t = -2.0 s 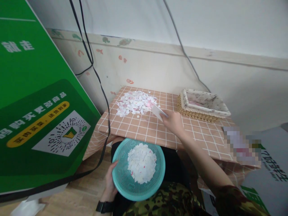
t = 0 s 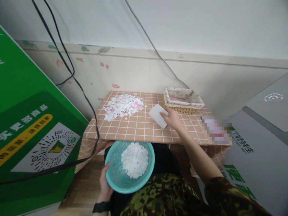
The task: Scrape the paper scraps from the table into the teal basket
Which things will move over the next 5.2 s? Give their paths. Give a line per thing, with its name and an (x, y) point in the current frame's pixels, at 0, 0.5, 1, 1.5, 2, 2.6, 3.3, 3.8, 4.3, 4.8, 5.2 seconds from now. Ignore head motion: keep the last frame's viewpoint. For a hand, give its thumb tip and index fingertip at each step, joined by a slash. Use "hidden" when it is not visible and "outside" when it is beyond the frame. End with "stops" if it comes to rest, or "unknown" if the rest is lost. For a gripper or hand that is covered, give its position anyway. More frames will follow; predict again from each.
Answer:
white plastic scraper: (159, 116) (217, 99) (225, 105) (186, 111) (158, 111) (160, 109) (160, 111) (143, 116) (134, 109) (130, 109) (129, 111)
small clump of white paper scraps: hidden hidden hidden hidden hidden hidden hidden hidden hidden (118, 117) (117, 123)
right hand: (162, 112)/(163, 111) (217, 103)/(209, 108) (225, 111)/(221, 111) (194, 111)/(194, 112) (163, 114)/(162, 112) (165, 113)/(164, 112) (166, 110)/(165, 110) (148, 114)/(147, 112) (137, 107)/(138, 108) (133, 107)/(132, 107) (132, 108)/(132, 109)

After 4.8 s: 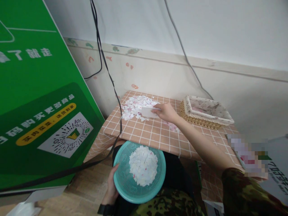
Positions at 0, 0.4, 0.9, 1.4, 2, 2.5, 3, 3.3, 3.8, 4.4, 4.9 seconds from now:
white plastic scraper: (150, 112) (149, 113) (150, 119) (151, 118) (158, 117) (156, 118) (155, 120) (153, 121) (153, 122) (151, 122) (156, 122)
small clump of white paper scraps: (143, 119) (143, 125) (143, 125) (143, 125) (143, 125) (143, 125) (143, 125) (143, 125) (145, 129) stops
right hand: (153, 110)/(152, 110) (153, 112)/(152, 112) (153, 115)/(153, 116) (155, 115)/(154, 115) (162, 116)/(161, 115) (162, 117)/(161, 117) (160, 118)/(159, 118) (159, 119)/(157, 118) (158, 120)/(155, 119) (156, 119)/(154, 119) (158, 120)/(158, 120)

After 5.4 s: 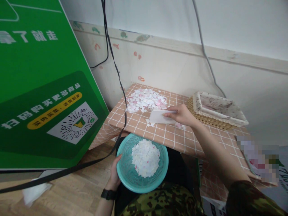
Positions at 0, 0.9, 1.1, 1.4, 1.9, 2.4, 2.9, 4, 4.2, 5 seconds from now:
white plastic scraper: (162, 117) (160, 121) (157, 120) (156, 120) (153, 115) (160, 120) (148, 133) (165, 113) (167, 113) (149, 117)
right hand: (165, 115)/(163, 114) (164, 118)/(162, 118) (161, 117)/(159, 117) (160, 119)/(158, 118) (159, 114)/(157, 114) (165, 122)/(162, 121) (153, 132)/(150, 129) (171, 112)/(169, 111) (171, 113)/(169, 112) (156, 118)/(152, 115)

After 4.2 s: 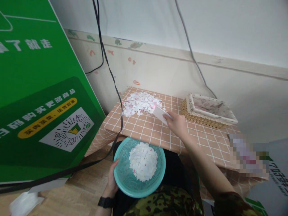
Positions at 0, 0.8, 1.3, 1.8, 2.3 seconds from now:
white plastic scraper: (162, 116) (144, 120) (145, 126) (145, 125) (177, 136)
left hand: (120, 161)/(123, 160) (115, 158)/(118, 157) (116, 160)/(119, 158) (123, 162)/(126, 159) (123, 162)/(125, 160)
right hand: (166, 115)/(164, 114) (151, 120)/(148, 118) (155, 129)/(148, 127) (148, 122)/(146, 123) (182, 133)/(182, 134)

